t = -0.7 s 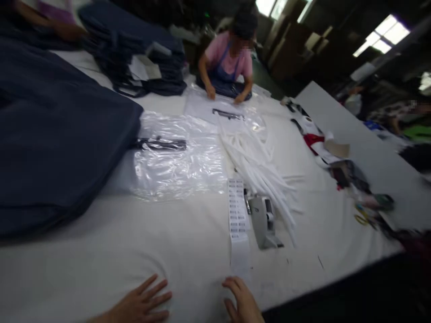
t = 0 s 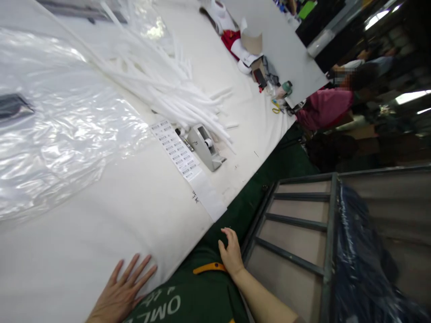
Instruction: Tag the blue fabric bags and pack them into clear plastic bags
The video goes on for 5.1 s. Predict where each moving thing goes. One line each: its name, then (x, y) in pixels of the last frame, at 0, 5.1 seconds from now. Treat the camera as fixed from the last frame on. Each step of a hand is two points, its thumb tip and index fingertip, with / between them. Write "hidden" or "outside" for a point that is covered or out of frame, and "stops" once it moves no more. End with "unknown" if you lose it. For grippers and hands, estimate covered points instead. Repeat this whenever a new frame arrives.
left hand: (148, 290)/(157, 269) (115, 295)/(112, 285)
right hand: (222, 242)/(220, 230) (101, 253)/(99, 239)

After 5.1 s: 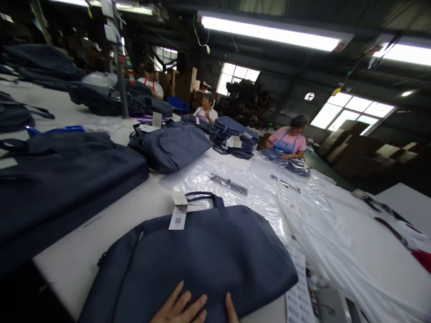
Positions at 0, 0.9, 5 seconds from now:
blue fabric bag with handles: (195, 265) (200, 258) (196, 252)
paper hang tag: (178, 215) hidden (234, 235)
left hand: (193, 322)/(206, 309) outside/(165, 316) (178, 276)/(190, 266)
right hand: (231, 275)/(227, 266) (192, 279)/(183, 257) (237, 250)/(230, 238)

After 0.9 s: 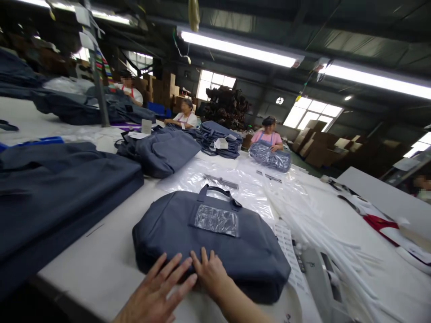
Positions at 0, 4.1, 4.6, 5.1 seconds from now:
paper hang tag: hidden (234, 223) (238, 222) (249, 221)
left hand: (182, 307)/(196, 279) (193, 261)/(201, 252) (220, 207)/(220, 211) (245, 227)/(238, 229)
right hand: (205, 262)/(194, 246) (238, 235)/(230, 227) (241, 226)/(240, 226) (249, 234)/(245, 234)

